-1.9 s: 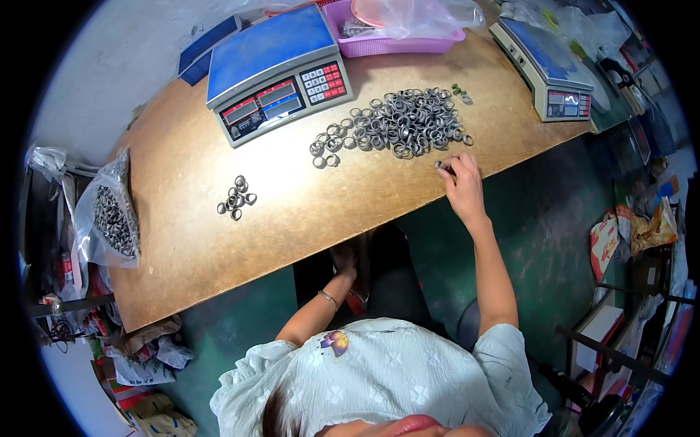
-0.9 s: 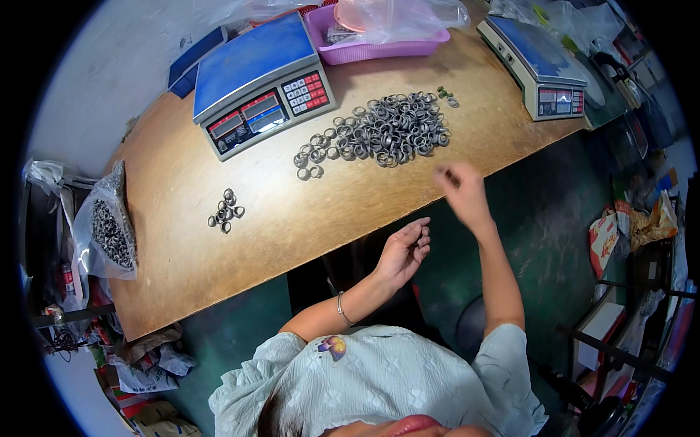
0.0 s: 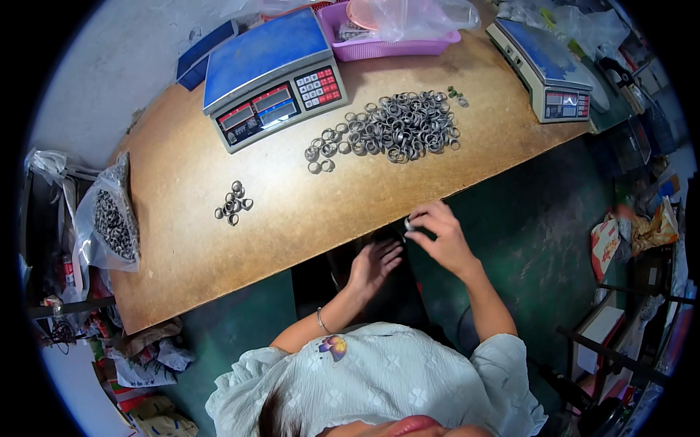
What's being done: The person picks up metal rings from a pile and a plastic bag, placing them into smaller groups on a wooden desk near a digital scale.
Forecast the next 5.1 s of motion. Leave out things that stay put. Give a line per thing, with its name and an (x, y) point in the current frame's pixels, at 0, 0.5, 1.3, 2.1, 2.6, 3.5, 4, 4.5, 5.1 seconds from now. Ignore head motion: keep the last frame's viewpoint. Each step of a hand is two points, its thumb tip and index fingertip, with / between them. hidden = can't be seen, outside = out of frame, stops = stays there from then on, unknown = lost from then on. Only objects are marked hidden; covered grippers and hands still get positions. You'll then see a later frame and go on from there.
metal ring: hidden hidden hidden hidden hidden hidden hidden (414, 177) (394, 218)
left hand: (371, 236)/(386, 236) (411, 230)/(425, 228) (338, 250)/(338, 248) (414, 235)/(424, 227) (394, 241)/(405, 239) (377, 253)/(381, 244) (388, 260)/(395, 250) (398, 238)/(407, 226) (385, 229)/(400, 222)
right hand: (412, 234)/(415, 227) (444, 158)/(450, 158) (447, 169)/(449, 166) (444, 140)/(449, 139) (422, 166)/(429, 149) (400, 153)/(399, 144) (368, 166)/(363, 156) (419, 171)/(420, 165) (397, 216)/(394, 210)

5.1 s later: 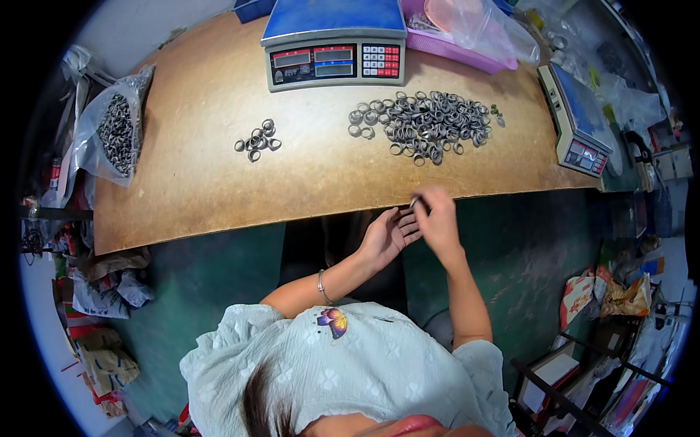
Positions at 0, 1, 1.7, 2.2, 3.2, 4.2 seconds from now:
left hand: (402, 210)/(416, 208) (354, 217)/(359, 215) (407, 230)/(417, 223) (390, 222)/(398, 222) (401, 227)/(412, 219) (363, 219)/(377, 219)
right hand: (418, 200)/(417, 194) (441, 154)/(445, 146) (431, 160)/(441, 147) (420, 184)/(427, 176) (427, 146)/(432, 145) (398, 218)/(397, 212)

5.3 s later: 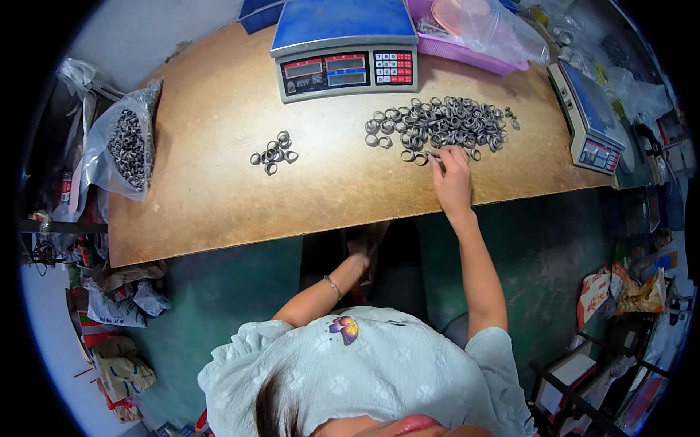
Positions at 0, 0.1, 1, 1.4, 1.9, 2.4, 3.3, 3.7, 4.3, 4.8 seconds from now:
dark metal ring with wide face: hidden hidden hidden hidden hidden hidden (444, 163) (444, 165) (531, 147) (534, 149)
metal ring: (420, 160) (420, 160) (405, 223) hidden hidden hidden hidden hidden hidden hidden
left hand: (367, 231)/(369, 229) (360, 232)/(364, 229) (398, 223)/(413, 224) (373, 235)/(377, 229) (405, 236)/(416, 228) (405, 223)/(419, 223) (397, 232)/(405, 225) (415, 238)/(422, 229) (413, 246)/(421, 233) (426, 238)/(432, 227)
right hand: (429, 161)/(432, 157) (427, 176)/(430, 173) (414, 224)/(411, 214) (413, 169)/(415, 165) (429, 186)/(436, 186) (424, 207)/(427, 205) (404, 235)/(406, 230) (441, 169)/(445, 160) (521, 151)/(527, 145) (463, 156)/(470, 151)

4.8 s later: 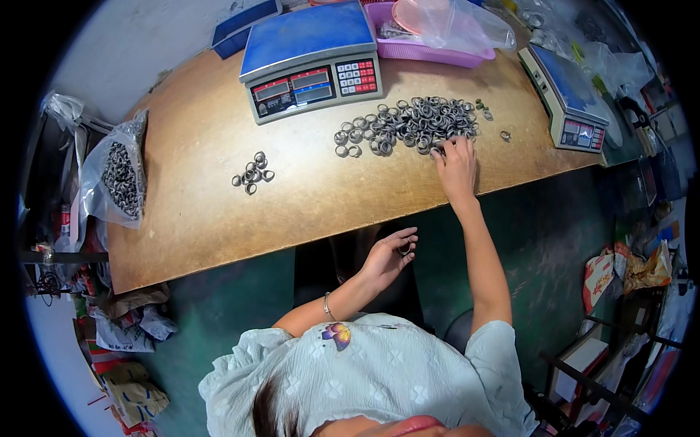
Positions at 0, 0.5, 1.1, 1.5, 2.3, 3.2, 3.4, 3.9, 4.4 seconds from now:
left hand: (406, 241)/(413, 229) (400, 231)/(409, 233) (364, 238)/(375, 237) (408, 238)/(418, 229) (351, 235)/(356, 236) (399, 239)/(411, 236) (399, 225)/(412, 221) (400, 225)/(413, 224) (344, 240)/(345, 238)
right hand: (435, 154)/(441, 149) (431, 181)/(435, 174) (417, 214)/(421, 203) (435, 161)/(438, 155) (430, 165)/(448, 138) (450, 173)/(452, 170) (414, 229)/(416, 223) (411, 233)/(411, 228) (432, 186)/(435, 173)

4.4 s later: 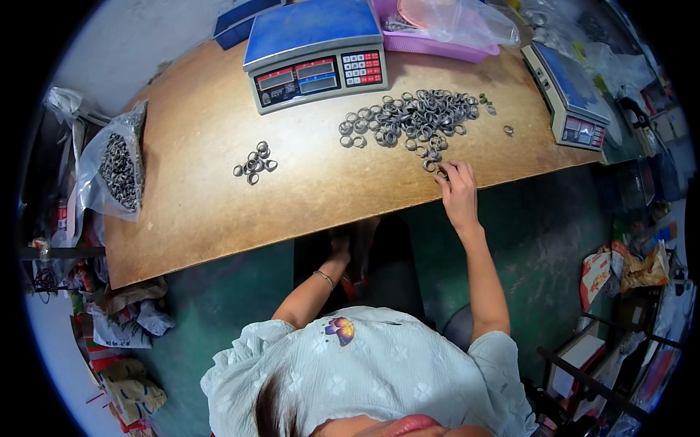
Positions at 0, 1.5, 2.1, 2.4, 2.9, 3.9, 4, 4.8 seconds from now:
metal ring: hidden (426, 153) (426, 153) (426, 153) (418, 192) hidden hidden hidden
left hand: (345, 231)/(347, 230) (361, 226)/(367, 226) (403, 222)/(415, 218) (401, 228)/(410, 229) (365, 232)/(369, 231) (379, 234)/(382, 232) (370, 234)/(372, 234) (407, 230)/(417, 227)
right hand: (438, 178)/(441, 166) (431, 191)/(434, 189) (427, 189)/(429, 185) (429, 178)/(429, 172) (418, 201)/(420, 197) (444, 153)/(449, 147) (443, 149)/(448, 141) (439, 138)/(444, 131)

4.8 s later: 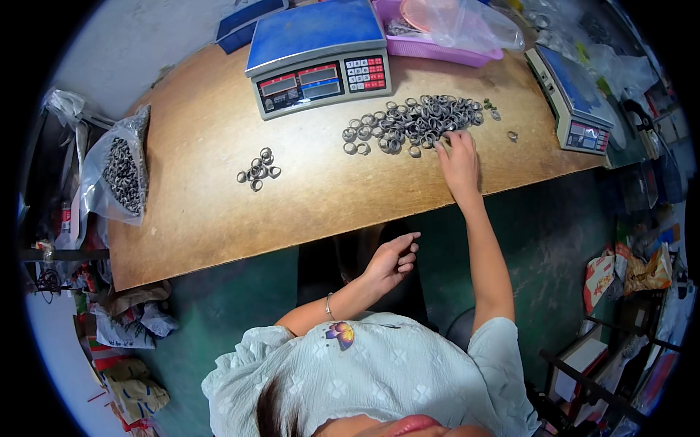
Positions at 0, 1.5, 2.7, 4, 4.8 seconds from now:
left hand: (409, 237)/(419, 233) (374, 232)/(392, 231) (351, 242)/(355, 238) (353, 234)/(352, 230) (385, 222)/(403, 223)
right hand: (440, 144)/(445, 136) (390, 235)/(387, 230) (410, 177)/(414, 175) (406, 188)/(408, 183) (406, 221)/(409, 214)

